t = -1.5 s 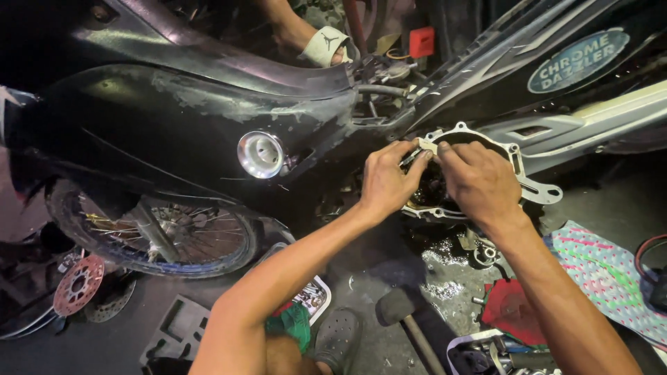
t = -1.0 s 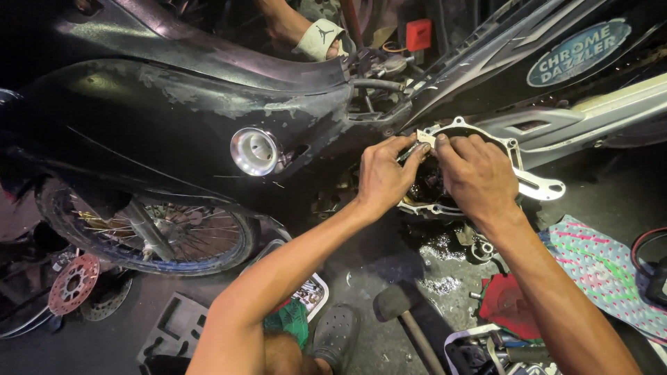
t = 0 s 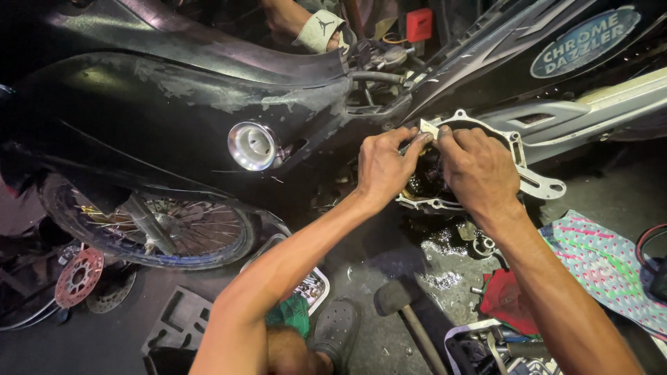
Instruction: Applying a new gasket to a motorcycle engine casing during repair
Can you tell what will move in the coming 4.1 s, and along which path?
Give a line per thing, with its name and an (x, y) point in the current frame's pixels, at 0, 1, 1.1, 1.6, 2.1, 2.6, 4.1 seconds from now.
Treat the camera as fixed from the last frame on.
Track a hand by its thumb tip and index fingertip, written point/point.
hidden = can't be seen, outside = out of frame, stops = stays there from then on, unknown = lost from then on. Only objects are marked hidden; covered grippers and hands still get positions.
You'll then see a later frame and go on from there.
metal engine stator cover: (457, 161) (452, 162) (451, 162) (453, 161) (453, 161) (457, 160) (404, 178)
left hand: (424, 138)/(419, 133) (429, 136)/(417, 134) (429, 136)/(414, 131) (424, 137)/(420, 132) (426, 139)/(419, 133) (432, 135)/(422, 134) (411, 241)/(424, 209)
right hand: (449, 142)/(446, 135) (448, 135)/(453, 144) (451, 138)/(448, 133) (449, 141)/(446, 136) (452, 139)/(453, 132) (452, 141)/(451, 134) (486, 228)/(484, 210)

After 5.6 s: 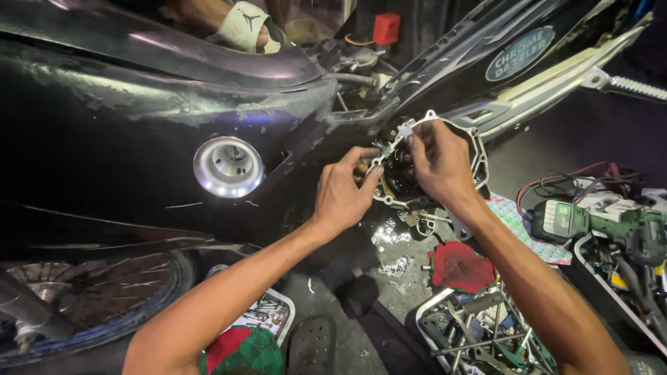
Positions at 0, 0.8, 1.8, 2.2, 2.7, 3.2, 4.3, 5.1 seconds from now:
small metal scraper blade: (406, 132) (404, 133) (404, 135) (404, 133) (404, 135) (405, 133) (426, 128) (400, 132)
right hand: (410, 141)/(411, 135) (408, 143)/(411, 136) (408, 144)/(410, 139) (407, 142)/(409, 137) (406, 143)/(410, 138) (409, 142)/(411, 137) (433, 142)/(431, 122) (407, 141)/(409, 128)

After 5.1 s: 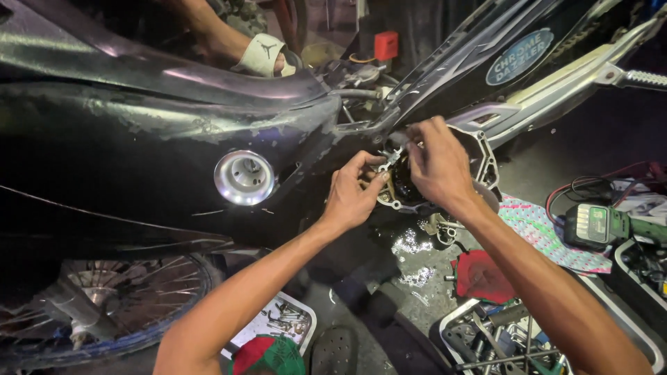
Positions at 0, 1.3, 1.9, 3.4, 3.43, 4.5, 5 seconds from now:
right hand: (410, 148)/(410, 135) (412, 148)/(413, 138) (407, 151)/(409, 142) (409, 152)/(411, 144) (409, 153)/(411, 145) stops

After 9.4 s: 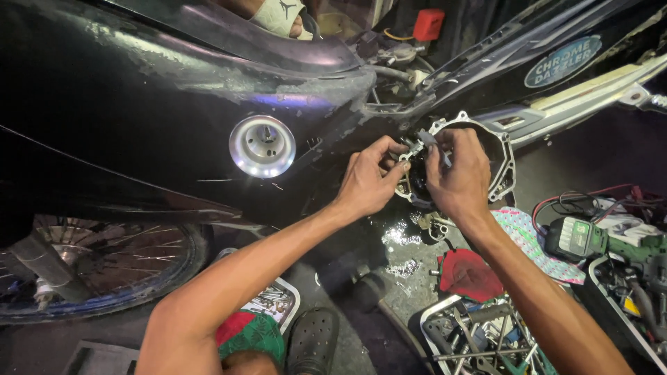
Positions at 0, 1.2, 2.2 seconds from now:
small metal scraper blade: (427, 139) (442, 124) (446, 124)
right hand: (434, 148)/(439, 140) (448, 134)/(454, 121) (451, 129)/(456, 122)

